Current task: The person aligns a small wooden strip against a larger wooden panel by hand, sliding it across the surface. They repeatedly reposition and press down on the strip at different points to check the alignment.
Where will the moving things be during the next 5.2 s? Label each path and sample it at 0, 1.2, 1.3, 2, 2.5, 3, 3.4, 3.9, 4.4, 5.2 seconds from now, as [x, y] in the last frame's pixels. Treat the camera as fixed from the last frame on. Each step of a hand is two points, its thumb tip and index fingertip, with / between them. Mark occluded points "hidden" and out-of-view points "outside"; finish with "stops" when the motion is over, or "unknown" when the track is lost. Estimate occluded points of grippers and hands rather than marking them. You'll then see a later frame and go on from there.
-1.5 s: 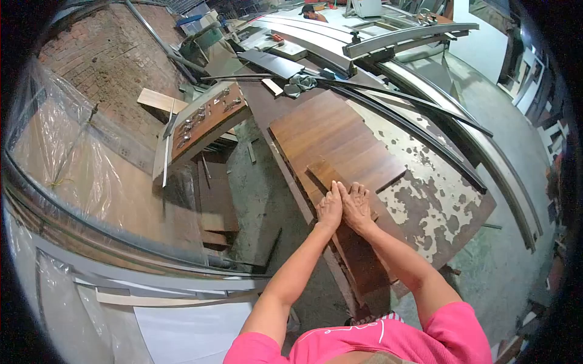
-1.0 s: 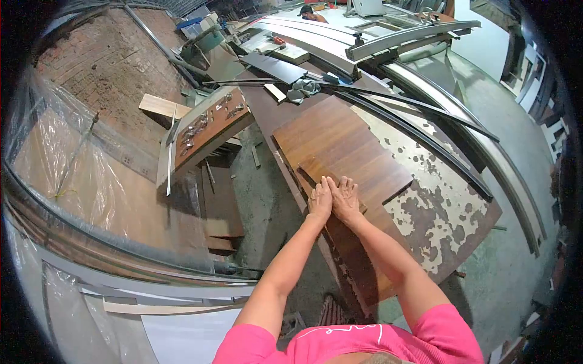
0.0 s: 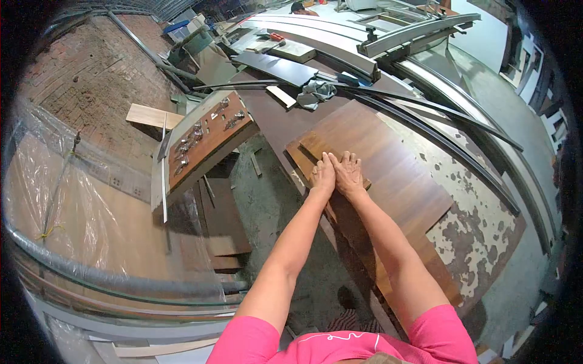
small brown wooden strip: [323, 151] [304, 126] [301, 128] [383, 258] [412, 340] [384, 289] [337, 212] [301, 150] [297, 130] [330, 172]
left hand: [328, 163]/[321, 155] [310, 131]/[306, 128] [309, 133]/[304, 129] [392, 273]/[388, 255] [416, 353]/[416, 337] [391, 304]/[387, 286] [344, 229]/[339, 213] [308, 163]/[304, 152] [300, 142]/[297, 132] [339, 188]/[330, 171]
right hand: [337, 169]/[333, 154] [316, 140]/[311, 124] [314, 143]/[309, 128] [396, 285]/[399, 264] [418, 357]/[424, 349] [394, 311]/[395, 298] [346, 235]/[345, 219] [311, 170]/[308, 154] [308, 144]/[302, 133] [342, 196]/[339, 178]

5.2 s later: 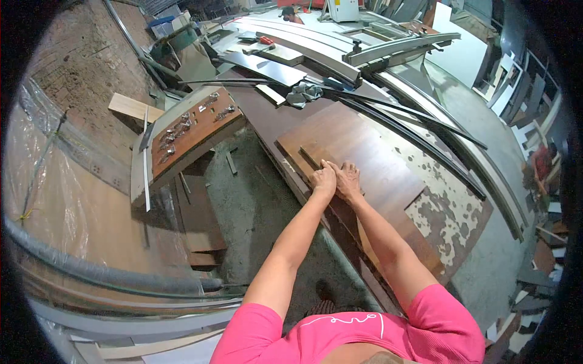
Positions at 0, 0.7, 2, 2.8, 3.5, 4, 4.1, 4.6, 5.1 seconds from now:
small brown wooden strip: [322, 157] [397, 258] [314, 150] [297, 117] [401, 244] [411, 249] [406, 242] [372, 196] [333, 144]
left hand: [328, 172]/[320, 158] [403, 275]/[398, 257] [322, 165]/[315, 154] [301, 132]/[295, 121] [408, 268]/[402, 246] [414, 271]/[409, 250] [411, 265]/[405, 243] [381, 218]/[371, 200] [338, 161]/[333, 148]
right hand: [333, 177]/[330, 162] [409, 280]/[410, 264] [325, 166]/[323, 152] [304, 131]/[303, 119] [415, 265]/[416, 248] [419, 270]/[421, 255] [415, 263]/[416, 248] [384, 218]/[382, 202] [344, 160]/[341, 146]

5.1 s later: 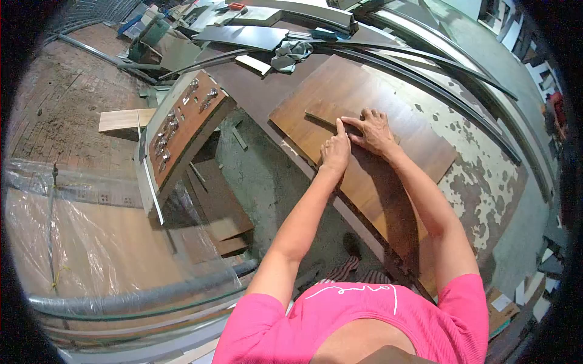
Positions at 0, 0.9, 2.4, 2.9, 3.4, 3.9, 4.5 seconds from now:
small brown wooden strip: [335, 116] [305, 69] [417, 189] [365, 121] [334, 74] [349, 102] [444, 260]
left hand: [347, 137]/[336, 120] [314, 91]/[306, 75] [416, 219]/[416, 199] [374, 146]/[365, 126] [343, 92]/[332, 81] [356, 119]/[349, 112] [437, 273]/[427, 259]
right hand: [354, 135]/[346, 118] [314, 83]/[311, 70] [426, 213]/[428, 194] [380, 139]/[377, 123] [342, 86]/[341, 73] [360, 118]/[356, 102] [449, 270]/[459, 249]

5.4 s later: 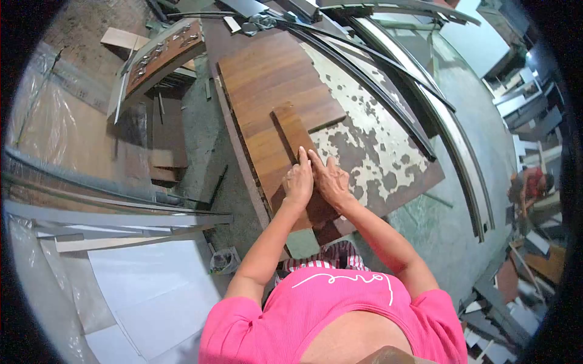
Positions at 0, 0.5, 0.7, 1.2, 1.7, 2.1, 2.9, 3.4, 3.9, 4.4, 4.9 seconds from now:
small brown wooden strip: [298, 139] [302, 96] [304, 83] [302, 50] [292, 33] [296, 44] [306, 123] [293, 82] [277, 47] [273, 42] [285, 75]
left hand: [310, 164]/[300, 149] [309, 115]/[301, 103] [310, 101]/[303, 91] [310, 60]/[301, 56] [296, 40]/[291, 40] [301, 53]/[294, 51] [310, 141]/[303, 129] [296, 96]/[290, 92] [278, 57]/[274, 55] [272, 50]/[268, 49] [286, 90]/[281, 82]
right hand: [316, 171]/[314, 152] [319, 121]/[315, 105] [323, 104]/[318, 91] [316, 62]/[313, 55] [301, 41]/[299, 37] [307, 57]/[306, 49] [316, 146]/[319, 132] [301, 103]/[305, 91] [281, 58]/[285, 57] [275, 48]/[279, 48] [288, 90]/[293, 85]

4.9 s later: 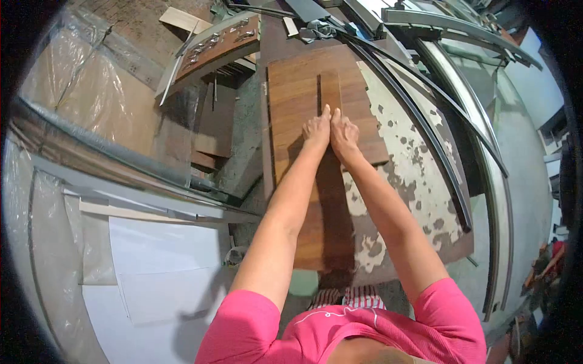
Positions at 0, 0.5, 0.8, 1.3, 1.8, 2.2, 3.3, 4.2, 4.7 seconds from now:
small brown wooden strip: [331, 100] [318, 223] [317, 254] [316, 178] [312, 85] [308, 60] [309, 227] [301, 161] [302, 81]
left hand: [329, 117]/[326, 106] [314, 246]/[312, 228] [316, 276]/[313, 257] [320, 202]/[314, 185] [312, 103]/[308, 91] [307, 68]/[305, 71] [306, 251]/[304, 233] [304, 185]/[298, 166] [302, 95]/[298, 87]
right hand: [330, 119]/[338, 114] [325, 256]/[329, 240] [322, 283]/[328, 269] [332, 210]/[329, 191] [322, 106]/[322, 94] [311, 71]/[317, 70] [323, 253]/[325, 237] [317, 190]/[314, 170] [310, 97]/[311, 89]

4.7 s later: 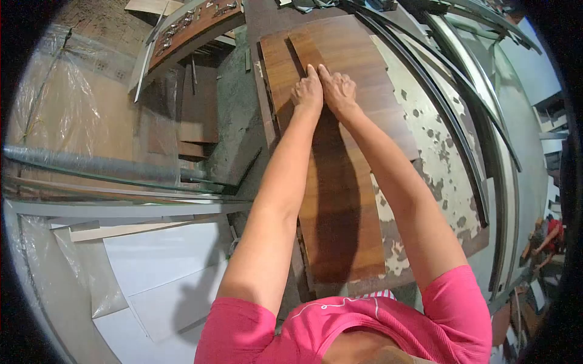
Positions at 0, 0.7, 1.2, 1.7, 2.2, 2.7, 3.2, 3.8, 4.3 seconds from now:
small brown wooden strip: [312, 60] [308, 48] [331, 178] [329, 278] [320, 255] [307, 155] [296, 55] [297, 53] [325, 183]
left hand: [313, 79]/[307, 68] [310, 56]/[304, 64] [329, 205]/[324, 185] [329, 295]/[324, 280] [320, 276]/[317, 257] [317, 180]/[306, 162] [296, 70]/[290, 64] [299, 66]/[293, 60] [325, 209]/[318, 189]
right hand: [324, 81]/[324, 70] [317, 64]/[320, 61] [347, 208]/[348, 189] [344, 296]/[344, 286] [336, 275]/[335, 263] [327, 187]/[326, 167] [308, 74]/[308, 67] [307, 68]/[309, 63] [342, 211]/[343, 194]

